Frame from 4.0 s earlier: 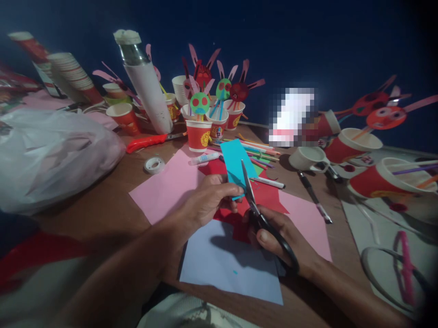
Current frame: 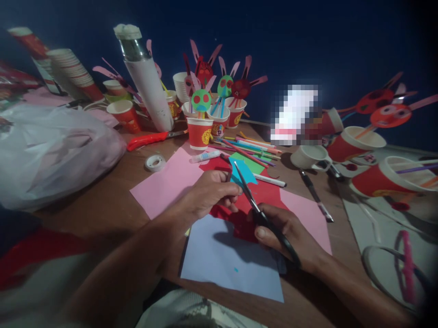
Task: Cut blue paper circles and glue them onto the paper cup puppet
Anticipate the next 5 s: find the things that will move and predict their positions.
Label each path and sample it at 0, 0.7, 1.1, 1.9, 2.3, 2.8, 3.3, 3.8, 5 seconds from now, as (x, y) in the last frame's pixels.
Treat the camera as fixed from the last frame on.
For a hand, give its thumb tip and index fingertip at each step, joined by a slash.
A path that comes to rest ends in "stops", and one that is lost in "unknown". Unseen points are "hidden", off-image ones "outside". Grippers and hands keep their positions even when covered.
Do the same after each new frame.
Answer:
bright blue paper strip: (242, 173) (245, 172) (246, 175) (248, 175) (250, 173) (250, 173) (254, 173) (255, 176) (256, 178)
left hand: (241, 192)/(239, 194) (250, 187)/(242, 191) (247, 186)/(244, 188) (246, 189)/(243, 187) (244, 189)/(243, 188) (244, 188)/(243, 187) (243, 184)/(239, 187) (242, 187)/(239, 189) (241, 187)/(235, 190)

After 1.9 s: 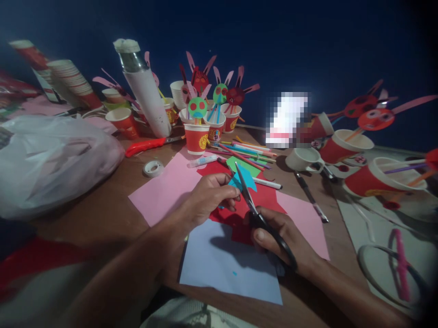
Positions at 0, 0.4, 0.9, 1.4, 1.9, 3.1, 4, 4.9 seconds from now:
bright blue paper strip: (244, 179) (245, 177) (245, 177) (249, 177) (250, 180) (251, 182) (254, 181) (256, 186)

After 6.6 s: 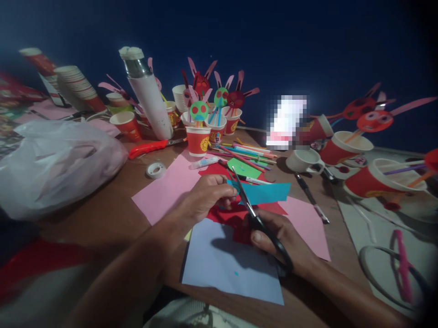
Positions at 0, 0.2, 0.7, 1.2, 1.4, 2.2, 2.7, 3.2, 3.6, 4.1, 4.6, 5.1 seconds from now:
bright blue paper strip: (262, 193) (261, 193) (263, 195) (263, 195) (256, 188) (264, 196) (262, 201) (259, 202) (260, 202) (259, 201) (255, 204) (252, 203)
right hand: (249, 233)/(245, 228) (249, 234)/(248, 230) (247, 237)/(248, 233) (248, 236)/(250, 232) (250, 232)/(251, 232) (251, 234)/(248, 232) (250, 233)/(254, 237) stops

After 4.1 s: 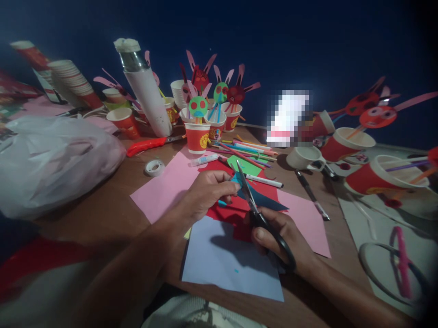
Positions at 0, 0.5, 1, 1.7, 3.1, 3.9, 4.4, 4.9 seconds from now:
bright blue paper strip: (260, 199) (256, 201) (252, 201) (251, 201) stops

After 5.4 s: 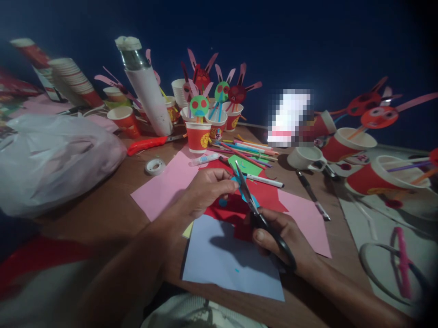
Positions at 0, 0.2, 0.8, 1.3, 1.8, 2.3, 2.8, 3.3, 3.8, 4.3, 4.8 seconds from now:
bright blue paper strip: (249, 196) (246, 191) (236, 179) (236, 179) (234, 183) (236, 182) (235, 182) (235, 183) (234, 186) (236, 185) (237, 180)
right hand: (250, 231)/(251, 233) (248, 234)/(249, 232) (247, 238)/(250, 234) (247, 237)/(253, 236) (246, 234)/(250, 234) (246, 233)/(252, 233) (246, 239)/(250, 235) (246, 233)/(250, 234) (245, 236)/(250, 233) (247, 236)/(251, 233) (251, 226)/(253, 223)

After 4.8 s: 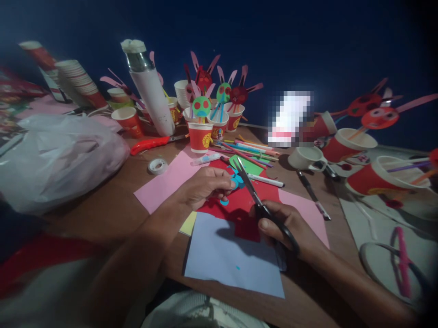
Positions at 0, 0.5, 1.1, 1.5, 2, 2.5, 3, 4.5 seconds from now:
black-handled scissors: (261, 206) (270, 198) (261, 204) (259, 205) (260, 207) (258, 206) (259, 209) (259, 210)
bright blue paper strip: (238, 179) (249, 177) (244, 182) (243, 182) (243, 184) stops
left hand: (238, 186)/(230, 188) (242, 183)/(236, 188) (242, 186)/(237, 190) (241, 188)/(240, 190) (240, 189)/(239, 192) (238, 189)/(239, 194) (238, 195)/(239, 199) (238, 194)/(238, 198)
right hand: (252, 223)/(254, 221) (261, 211)/(258, 193) (256, 225)/(251, 216) (256, 230)/(257, 223) (255, 229)/(255, 222) (254, 227)/(253, 220) (255, 230)/(251, 223) (256, 230)/(253, 225)

